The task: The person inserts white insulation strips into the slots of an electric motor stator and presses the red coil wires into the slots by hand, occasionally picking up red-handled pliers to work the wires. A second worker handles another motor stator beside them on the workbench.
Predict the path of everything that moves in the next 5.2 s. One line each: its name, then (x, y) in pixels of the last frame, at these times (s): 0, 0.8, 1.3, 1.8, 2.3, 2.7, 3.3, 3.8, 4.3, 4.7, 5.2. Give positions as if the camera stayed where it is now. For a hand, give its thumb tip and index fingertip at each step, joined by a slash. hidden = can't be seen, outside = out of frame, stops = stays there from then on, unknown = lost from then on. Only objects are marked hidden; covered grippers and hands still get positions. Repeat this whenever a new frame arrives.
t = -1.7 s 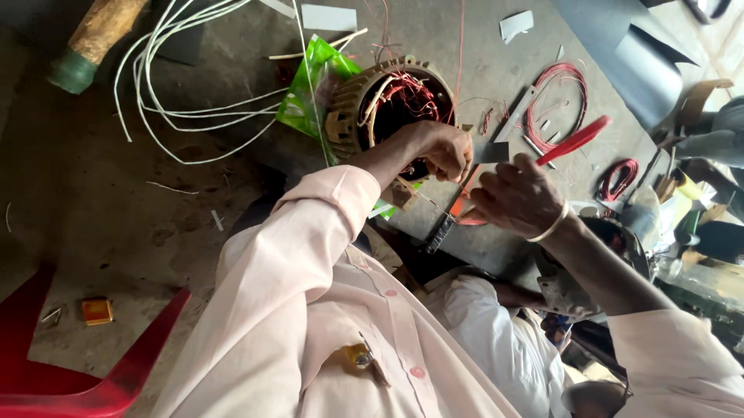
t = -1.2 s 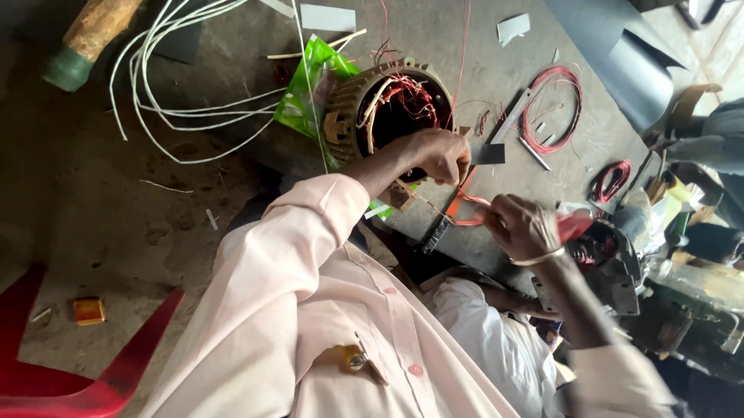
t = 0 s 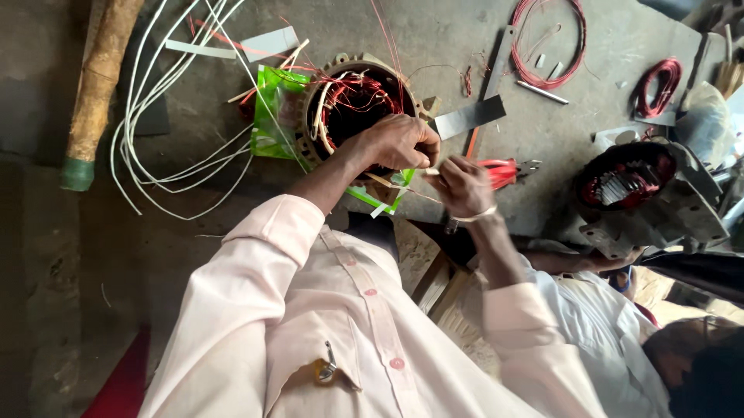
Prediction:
red-handled scissors: (482, 173) (503, 172) (403, 228) (406, 203) (476, 172) (508, 172) (468, 194) (466, 193) (491, 189) (496, 187) (468, 198)
right hand: (426, 183)/(447, 179) (435, 188)/(461, 185) (437, 160)/(422, 182) (432, 179)/(423, 191) (420, 190)/(446, 184) (433, 191)/(456, 184) (443, 177)/(449, 176) (444, 173)/(448, 170) (447, 175)/(453, 173) (456, 174)/(459, 172) (509, 149)/(489, 146)

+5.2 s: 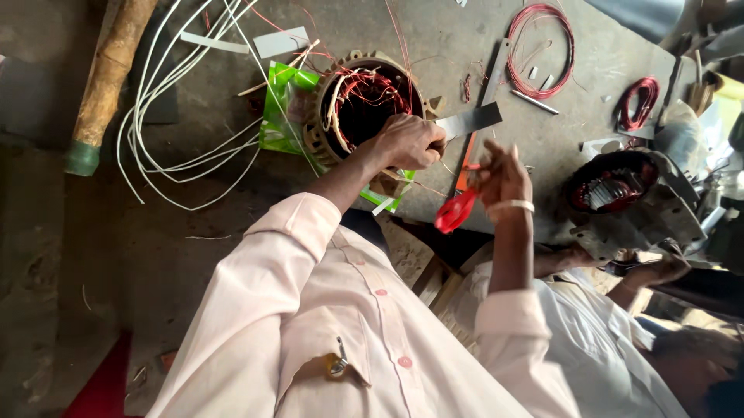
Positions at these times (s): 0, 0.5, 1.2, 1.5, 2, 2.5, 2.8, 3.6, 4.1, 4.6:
red-handled scissors: (465, 200) (426, 249) (493, 175) (519, 129) (529, 140) (427, 207) (426, 213) (460, 185) (470, 185) (422, 204)
left hand: (432, 155)/(437, 152) (433, 152)/(437, 147) (421, 152)/(423, 145) (423, 152)/(427, 145) (427, 153)/(431, 147) (423, 153)/(422, 148) stops
right hand: (504, 154)/(485, 150) (442, 213)/(426, 208) (432, 184)/(454, 169) (444, 173)/(471, 158) (459, 186)/(478, 172) (457, 153)/(423, 177) (458, 157)/(439, 181) (427, 160)/(439, 166) (427, 171)/(436, 158) (438, 155)/(425, 161)

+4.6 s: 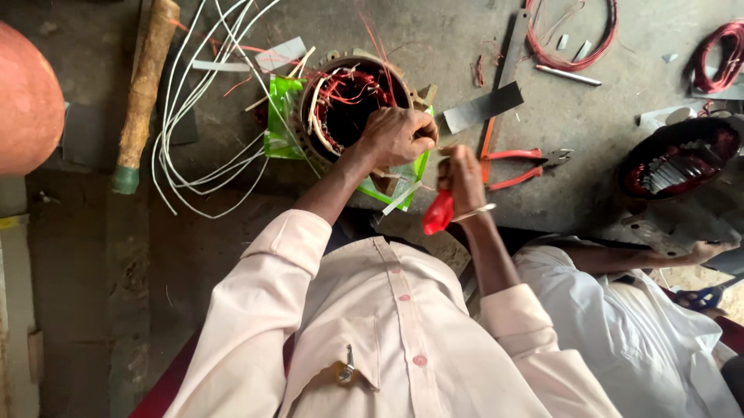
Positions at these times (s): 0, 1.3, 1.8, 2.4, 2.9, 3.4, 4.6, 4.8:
red-handled scissors: (443, 200) (489, 144) (439, 219) (506, 151) (516, 171) (432, 195) (452, 222) (435, 216)
right hand: (455, 146)/(443, 153) (437, 163)/(456, 158) (460, 152)/(447, 177) (434, 176)/(457, 160) (447, 165)/(473, 160) (431, 152)/(435, 162) (453, 176)/(445, 164) (432, 174)/(435, 147)

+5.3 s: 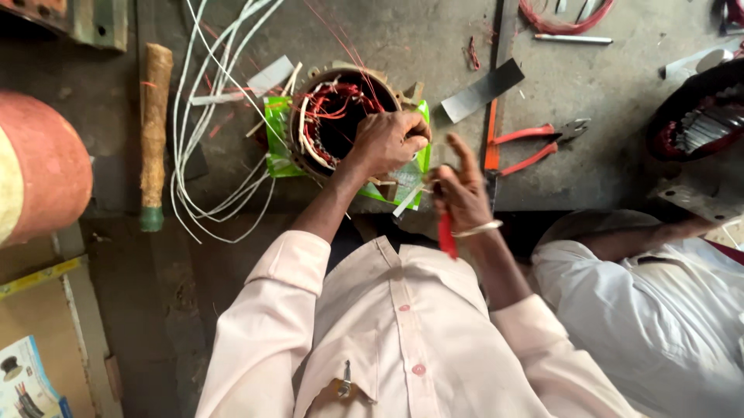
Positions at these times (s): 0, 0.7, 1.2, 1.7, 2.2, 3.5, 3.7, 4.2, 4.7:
red-handled scissors: (444, 212) (471, 216) (489, 176) (523, 91) (448, 202) (483, 177) (488, 141) (518, 110) (492, 163)
right hand: (451, 170)/(456, 143) (479, 162)/(478, 155) (457, 156)/(459, 156) (443, 160)/(457, 136) (439, 167)/(437, 139) (444, 162)/(448, 159) (421, 165)/(434, 151) (450, 163)/(461, 154) (431, 147)/(447, 145)

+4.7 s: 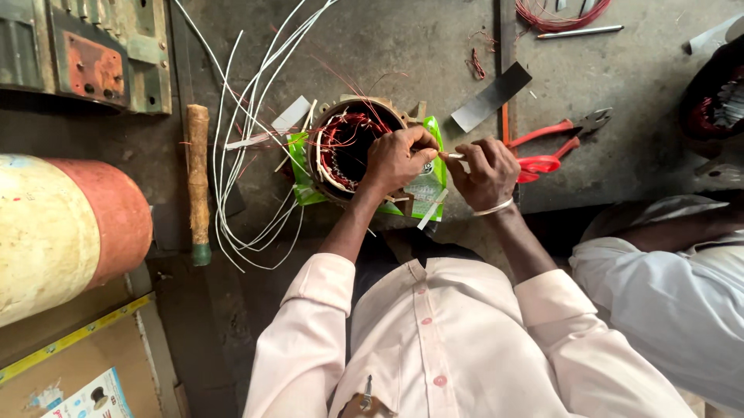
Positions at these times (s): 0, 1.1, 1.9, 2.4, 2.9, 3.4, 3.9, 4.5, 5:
red-handled scissors: (509, 166) (494, 165) (470, 197) (527, 101) (520, 85) (523, 164) (478, 196) (490, 182) (495, 192)
right hand: (446, 158)/(462, 154) (455, 162)/(459, 150) (456, 141)/(455, 165) (460, 169)/(478, 152) (474, 166)/(484, 147) (466, 154)/(484, 143) (442, 179)/(443, 156) (454, 173)/(445, 156) (467, 146)/(477, 109)

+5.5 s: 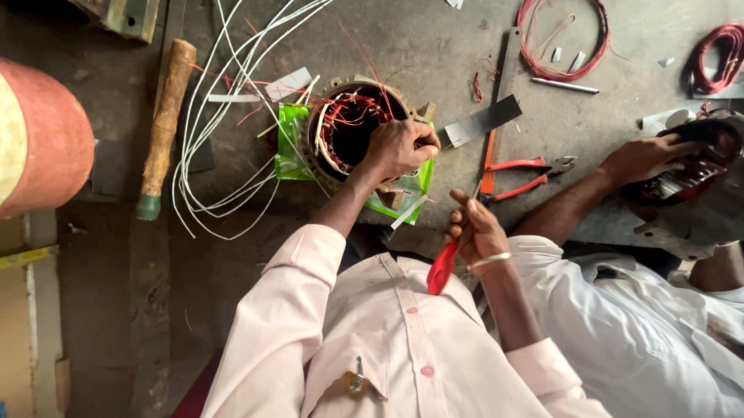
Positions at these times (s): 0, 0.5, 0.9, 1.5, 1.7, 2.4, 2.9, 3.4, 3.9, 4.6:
red-handled scissors: (452, 247) (464, 215) (512, 174) (511, 116) (549, 159) (450, 238) (438, 228) (438, 223) (493, 149) (546, 141)
left hand: (434, 149)/(433, 145) (432, 154)/(433, 148) (431, 159)/(436, 152) (429, 156)/(436, 150) (430, 159)/(435, 154) (427, 158)/(428, 153) (427, 156)/(426, 152) (427, 158)/(426, 151) (421, 162)/(425, 153) (428, 158)/(430, 153)
right hand: (470, 200)/(452, 196) (473, 155)/(461, 179) (454, 168)/(469, 167) (443, 170)/(464, 146) (471, 178)/(473, 156) (454, 189)/(455, 170) (449, 182)/(445, 169) (451, 169)/(441, 170) (430, 174)/(444, 160) (464, 178)/(478, 165)

